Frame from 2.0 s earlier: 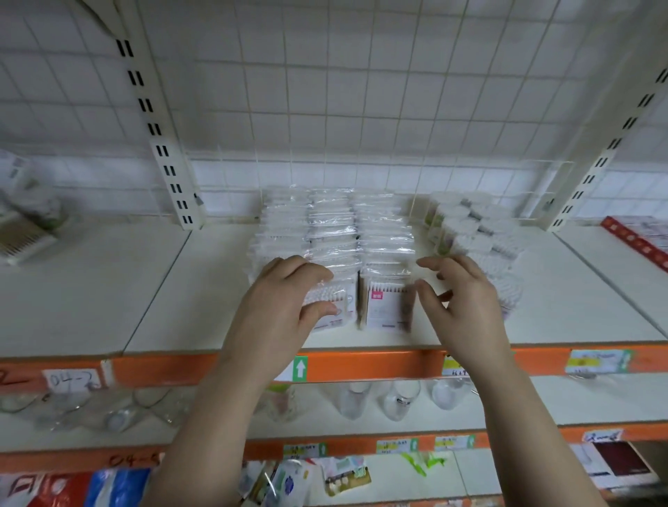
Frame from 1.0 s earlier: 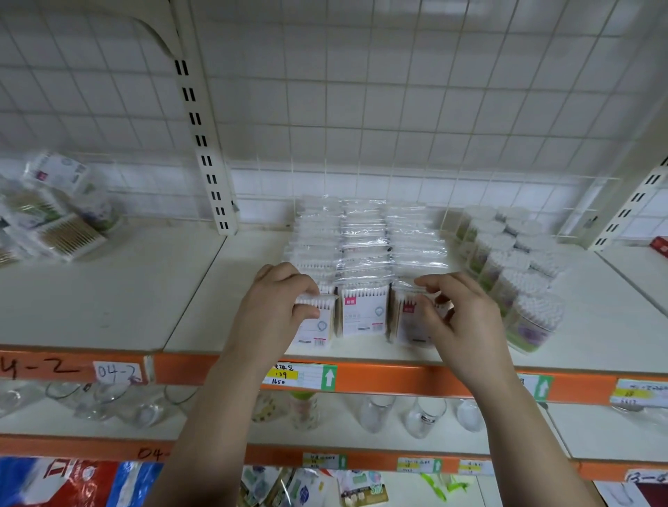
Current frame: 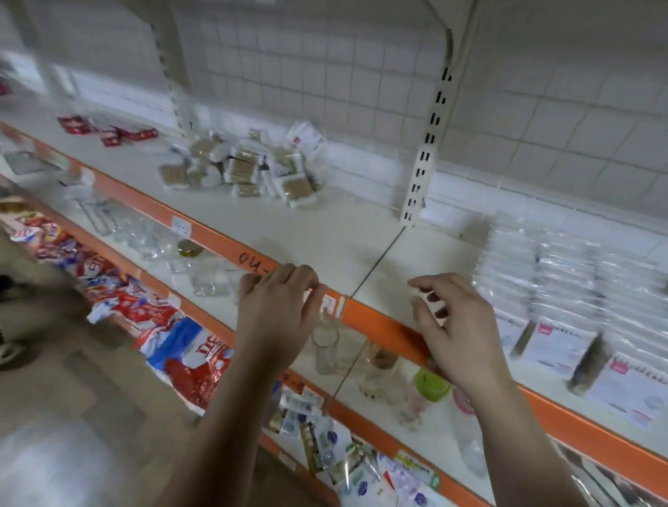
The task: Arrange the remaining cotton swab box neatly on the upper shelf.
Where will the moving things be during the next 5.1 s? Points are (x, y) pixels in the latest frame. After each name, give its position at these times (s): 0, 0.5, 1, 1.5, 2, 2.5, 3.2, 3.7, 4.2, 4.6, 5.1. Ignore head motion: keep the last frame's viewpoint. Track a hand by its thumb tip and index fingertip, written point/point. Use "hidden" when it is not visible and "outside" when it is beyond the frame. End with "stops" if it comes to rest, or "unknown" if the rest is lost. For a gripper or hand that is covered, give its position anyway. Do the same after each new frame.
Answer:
round cotton swab tub: (173, 174) (173, 174) (173, 174) (173, 174) (173, 174) (175, 172) (180, 167) (220, 185) (286, 279) (355, 325) (440, 296)
flat cotton swab packet: hidden (195, 148) (195, 148) (195, 148) (194, 144) (198, 143) (211, 154) (252, 200) (337, 339) (428, 430) (551, 399)
left hand: (318, 282)/(313, 290) (140, 245)/(143, 255) (126, 212)/(134, 217) (150, 173)/(157, 171) (134, 145)/(145, 144) (144, 151)/(158, 146) (152, 155)/(167, 144) (189, 179)/(209, 160) (254, 273)/(277, 263) (331, 338)/(342, 319) (436, 295)/(452, 266)
right hand: (418, 298)/(407, 283) (216, 242)/(210, 230) (191, 198)/(188, 188) (198, 161)/(196, 151) (187, 157)/(190, 144) (191, 146)/(195, 134) (203, 143)/(216, 135) (240, 208)/(245, 187) (319, 339)/(334, 325) (409, 432)/(449, 435) (542, 386)/(566, 369)

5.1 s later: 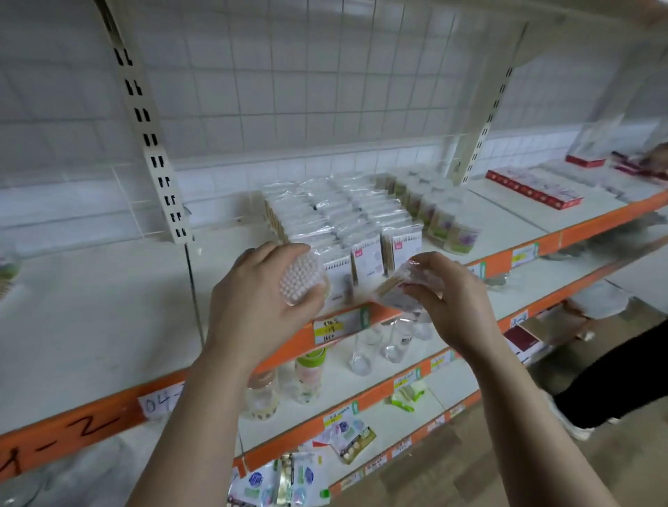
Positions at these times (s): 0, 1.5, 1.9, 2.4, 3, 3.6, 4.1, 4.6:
round cotton swab tub: (303, 279) (392, 200) (451, 193) (497, 191) (479, 214) (470, 213) (475, 207) hidden
flat cotton swab packet: (405, 287) (404, 251) stops
left hand: (320, 281)/(306, 248) (406, 187)/(387, 181) (473, 185)/(448, 175) (529, 187)/(501, 174) (505, 209)/(482, 192) (485, 209)/(472, 188) (496, 202)/(474, 192) (471, 218)/(448, 209)
right hand: (403, 285)/(406, 264) (432, 217)/(425, 206) (483, 202)/(477, 193) (515, 208)/(509, 199) (511, 209)/(503, 201) (504, 210)/(497, 202) (509, 205)/(503, 198) (484, 207)/(477, 200)

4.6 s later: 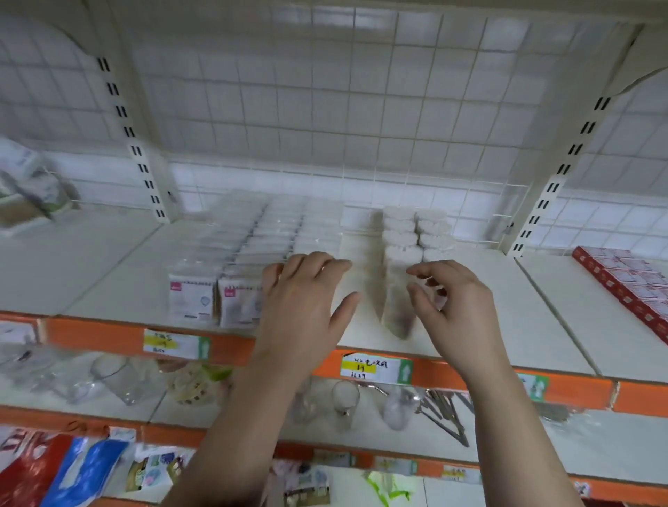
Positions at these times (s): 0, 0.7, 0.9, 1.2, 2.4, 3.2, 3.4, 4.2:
left hand: (345, 292)/(336, 270) outside outside outside outside outside outside outside
right hand: (405, 286)/(398, 274) (17, 342)/outside outside outside outside outside outside outside

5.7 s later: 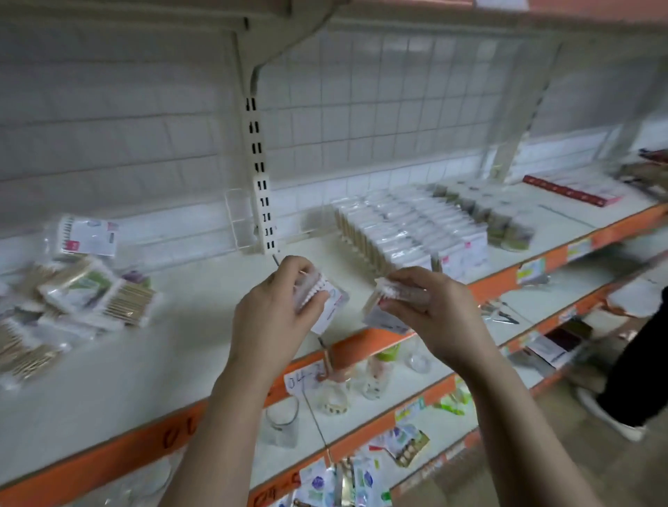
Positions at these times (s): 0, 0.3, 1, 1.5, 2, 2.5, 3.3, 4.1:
flat cotton swab packet: (392, 306) (494, 311) (512, 244) (498, 253) (492, 255) (502, 252) stops
flat cotton swab packet: (319, 300) (417, 285) (466, 215) (477, 217) (491, 213) (493, 252) (473, 265) (477, 265)
left hand: (325, 291)/(310, 270) (427, 282)/(422, 263) (471, 211)/(460, 198) (476, 212)/(464, 201) (482, 209)/(469, 196) (495, 242)/(471, 236) (460, 262)/(454, 249) (466, 247)/(447, 242)
right hand: (384, 305)/(389, 282) (485, 305)/(484, 284) (502, 247)/(502, 231) (489, 255)/(485, 242) (485, 250)/(480, 237) (503, 232)/(490, 227) (514, 230)/(500, 226) (505, 229)/(497, 226)

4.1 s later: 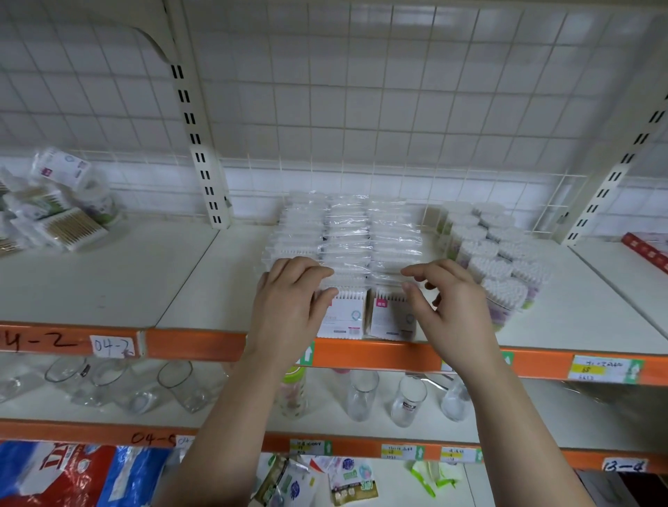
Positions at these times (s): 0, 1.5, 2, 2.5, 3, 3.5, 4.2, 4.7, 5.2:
flat cotton swab packet: hidden outside outside outside outside outside outside outside (0, 250)
flat cotton swab packet: hidden outside outside outside outside outside outside outside (15, 234)
left hand: (329, 285)/(324, 272) outside outside outside outside outside outside outside outside
right hand: (408, 283)/(400, 274) outside outside outside outside outside outside outside (7, 245)/(13, 228)

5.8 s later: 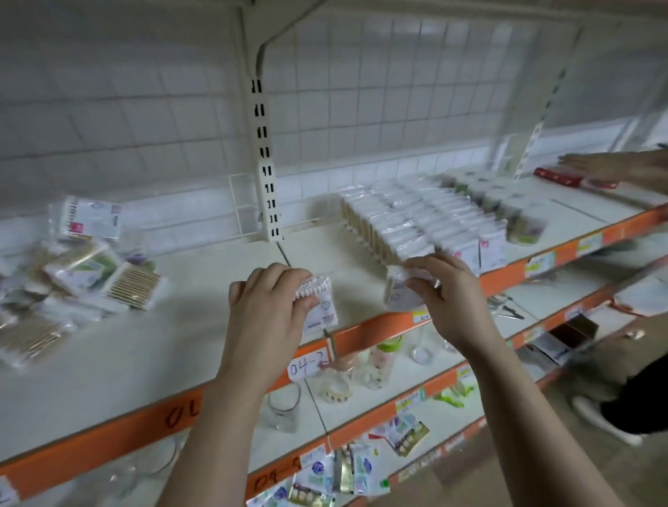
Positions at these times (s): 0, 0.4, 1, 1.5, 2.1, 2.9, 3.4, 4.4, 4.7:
flat cotton swab packet: (406, 289) (431, 273) (432, 271) (433, 273) (426, 274) stops
flat cotton swab packet: (317, 304) (341, 286) (366, 281) (370, 290) (375, 295) (338, 243) (331, 214) (333, 208) (333, 208)
left hand: (315, 292)/(309, 279) (345, 269)/(337, 260) (377, 266)/(364, 259) (384, 276)/(366, 269) (385, 281)/(368, 274) (341, 236)/(330, 226) (333, 210)/(325, 201) (323, 200)/(321, 185) (321, 222)/(321, 213)
right hand: (414, 281)/(407, 265) (436, 261)/(427, 249) (433, 261)/(423, 251) (427, 274)/(423, 254) (425, 269)/(421, 254) (423, 232)/(414, 224) (415, 220)/(405, 217) (419, 216)/(408, 213) (410, 224)/(401, 219)

